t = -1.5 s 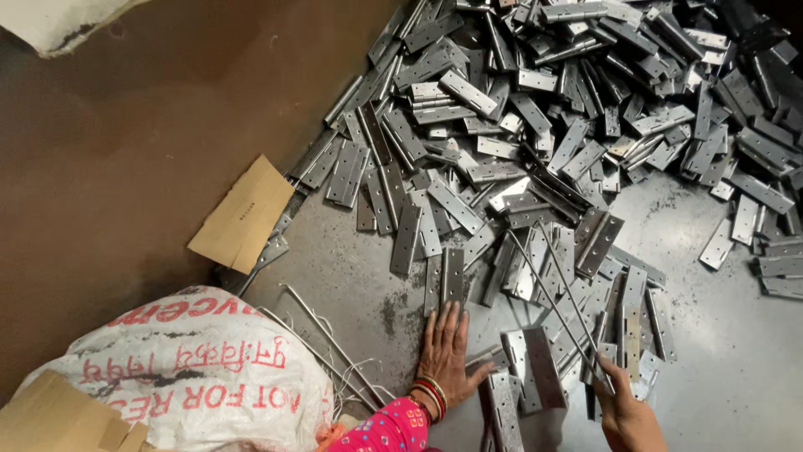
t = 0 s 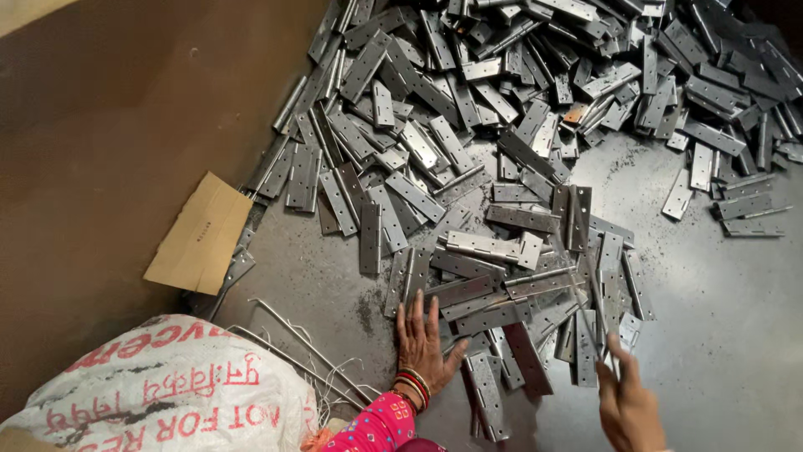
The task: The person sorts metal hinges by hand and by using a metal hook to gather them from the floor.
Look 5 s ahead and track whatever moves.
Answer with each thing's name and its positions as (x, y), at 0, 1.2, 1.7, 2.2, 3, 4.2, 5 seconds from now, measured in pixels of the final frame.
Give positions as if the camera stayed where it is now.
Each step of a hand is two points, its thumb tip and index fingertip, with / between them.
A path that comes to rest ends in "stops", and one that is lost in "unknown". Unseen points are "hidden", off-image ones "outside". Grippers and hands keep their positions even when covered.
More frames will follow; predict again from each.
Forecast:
two-pronged metal hook: (587, 276) (679, 353) (726, 375) (746, 414) stops
left hand: (467, 338)/(432, 293) (509, 293)/(496, 256) (549, 246)/(558, 238) (537, 256)/(561, 237) (550, 420)/(548, 414) (505, 364)/(496, 338) (571, 329)/(571, 321)
right hand: (602, 370)/(613, 345) (658, 434)/(679, 414) (639, 420)/(666, 412) (595, 410)/(608, 392) (558, 434)/(563, 422) (615, 415)/(636, 405) (519, 420)/(544, 391)

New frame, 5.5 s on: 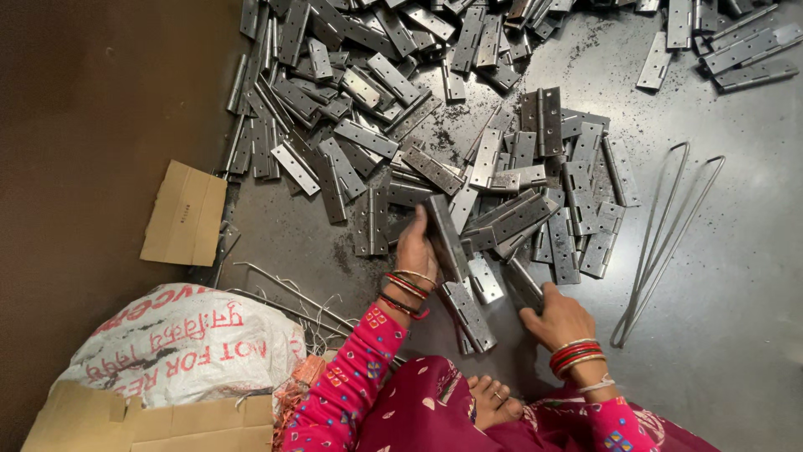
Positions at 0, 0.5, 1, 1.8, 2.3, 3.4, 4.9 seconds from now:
bunch of steel hinges: (524, 284) (540, 277) (533, 297) (531, 293) (479, 292) (480, 290) (539, 229)
left hand: (418, 208)/(439, 211) (449, 241)/(463, 235) (481, 280)/(456, 274) (448, 295)/(445, 273) (446, 282)/(423, 237) (453, 313)/(442, 268) (511, 259)/(502, 211)
right hand: (525, 309)/(547, 300) (527, 294)/(535, 288) (516, 290)/(521, 283) (523, 279)/(518, 284) (473, 289)/(479, 280) (474, 298)/(490, 291) (523, 260)/(536, 250)

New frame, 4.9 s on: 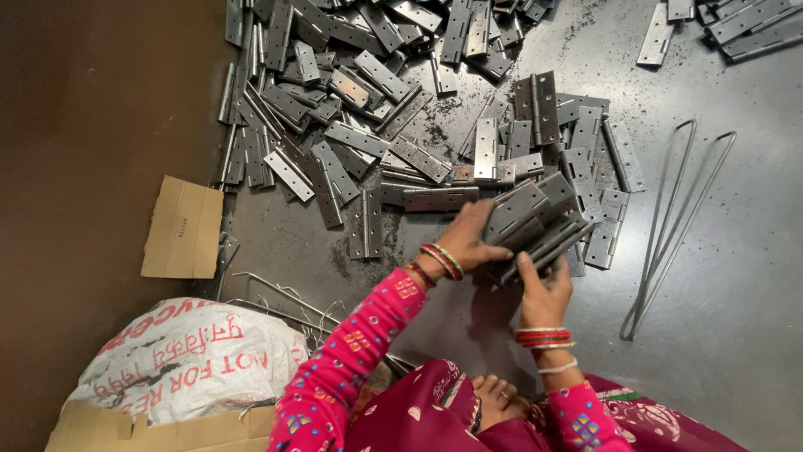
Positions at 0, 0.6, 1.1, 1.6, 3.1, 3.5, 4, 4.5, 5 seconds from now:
bunch of steel hinges: (537, 223) (528, 222) (526, 234) (539, 257) (555, 329) (551, 306) (551, 326) (572, 307) (564, 315)
left hand: (509, 256)/(498, 207) (522, 259)/(484, 209) (512, 277)/(500, 228) (515, 328)/(483, 231) (532, 341)/(542, 292) (525, 325)/(540, 274) (537, 340)/(565, 291) (544, 325)/(568, 278) (548, 329)/(570, 285)
right hand: (522, 256)/(536, 245) (541, 240)/(547, 243) (517, 261)/(541, 240) (519, 312)/(557, 253) (528, 351)/(552, 308) (540, 324)/(557, 298) (549, 331)/(571, 290) (549, 329)/(579, 288) (549, 327)/(586, 278)

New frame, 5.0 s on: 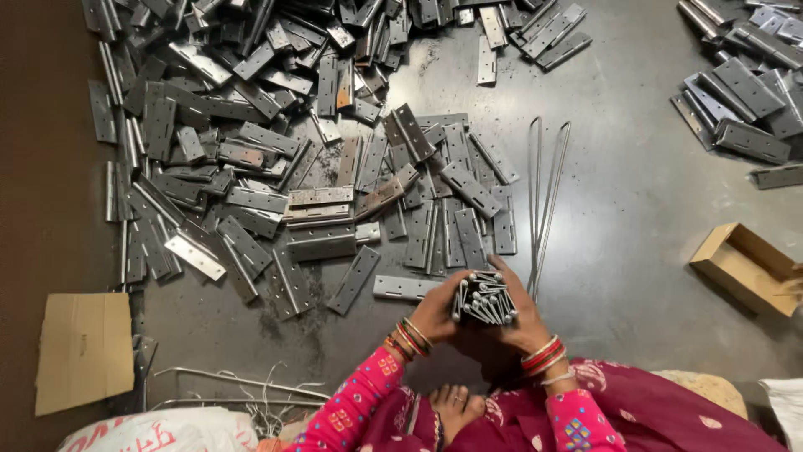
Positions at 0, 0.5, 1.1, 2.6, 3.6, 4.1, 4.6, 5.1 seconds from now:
bunch of steel hinges: (483, 300) (500, 299) (489, 274) hidden hidden hidden hidden hidden
bunch of steel hinges: hidden hidden hidden hidden (496, 277) (475, 281) (489, 269) (510, 286)
dark steel hinge: (354, 279) (354, 279) (354, 279) (354, 279) (354, 279) (354, 279) (368, 263) (367, 255)
left hand: (475, 317)/(478, 272) (475, 315)/(479, 262) (482, 303)/(474, 258) (484, 325)/(479, 287) (426, 299)/(420, 288) (419, 282)/(407, 268) (365, 272)/(355, 258) (360, 261)/(346, 255)
right hand: (475, 315)/(490, 262) (482, 322)/(503, 275) (477, 291)/(488, 272) (663, 157)/(710, 145) (476, 283)/(488, 264) (465, 287)/(478, 256) (491, 266)/(494, 262) (522, 253)/(503, 264)

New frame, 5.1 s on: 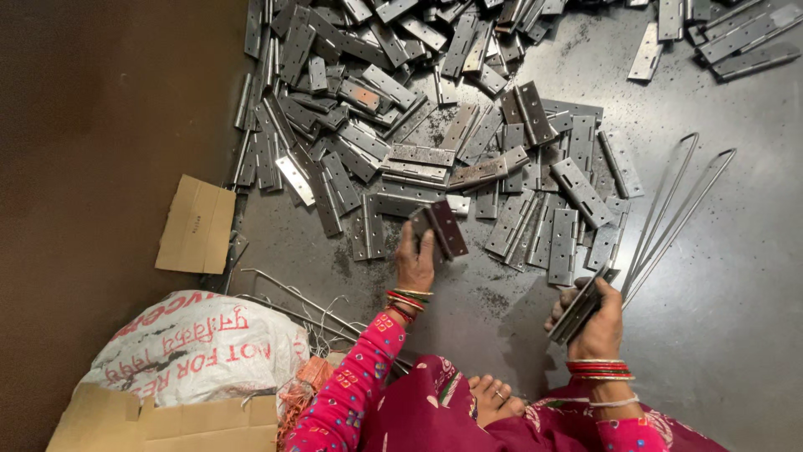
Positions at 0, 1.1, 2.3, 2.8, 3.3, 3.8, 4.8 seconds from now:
bunch of steel hinges: (580, 308) (546, 320) (567, 309) (559, 309) (579, 299) (578, 308) (563, 309)
left hand: (431, 233)/(420, 223) (414, 224)/(431, 146) (470, 252)/(440, 237) (464, 248)/(452, 243) (588, 358)/(567, 297) (476, 191)/(472, 165) (443, 248)/(453, 198)
right hand: (606, 279)/(579, 283) (541, 286)/(540, 290) (568, 278)/(570, 279) (562, 279)/(561, 279) (587, 288)/(559, 282) (609, 280)/(566, 262) (587, 281)/(554, 273)

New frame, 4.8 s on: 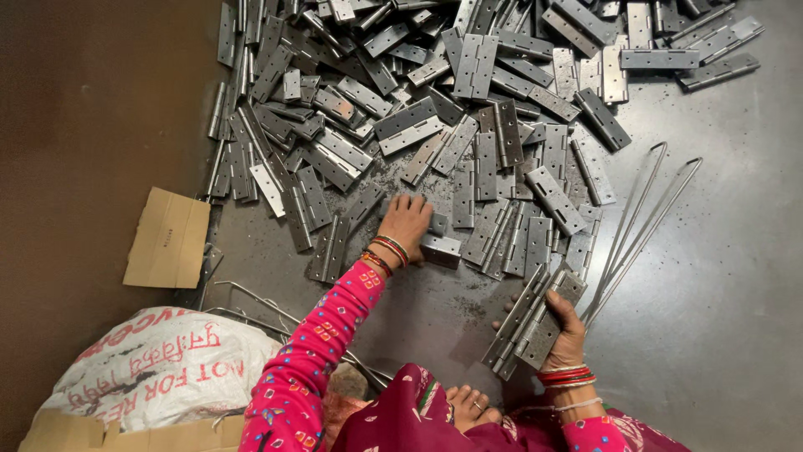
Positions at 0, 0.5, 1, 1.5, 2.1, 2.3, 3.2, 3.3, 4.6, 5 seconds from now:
bunch of steel hinges: (534, 321) (527, 321) (515, 323) (489, 318) (512, 322) (492, 314) (496, 307) (532, 326) hidden hidden
steel hinge: hidden hidden hidden hidden hidden hidden (567, 374) (567, 374) (545, 354) (514, 314)
left hand: (419, 260)/(427, 210) (421, 265)/(411, 228) (460, 292)/(448, 261) (495, 348)/(491, 271) (484, 334)/(502, 285) (475, 338)/(494, 287) (496, 324)/(485, 286) (532, 355)/(531, 297) (528, 371)/(527, 338) (524, 322)/(515, 309)
right hand: (556, 294)/(526, 286) (543, 296)/(521, 295) (522, 297)/(507, 298) (466, 346)/(499, 285) (476, 343)/(514, 294) (490, 330)/(516, 293) (507, 303)/(484, 295) (535, 309)/(515, 296) (593, 288)/(652, 266) (548, 300)/(579, 286)

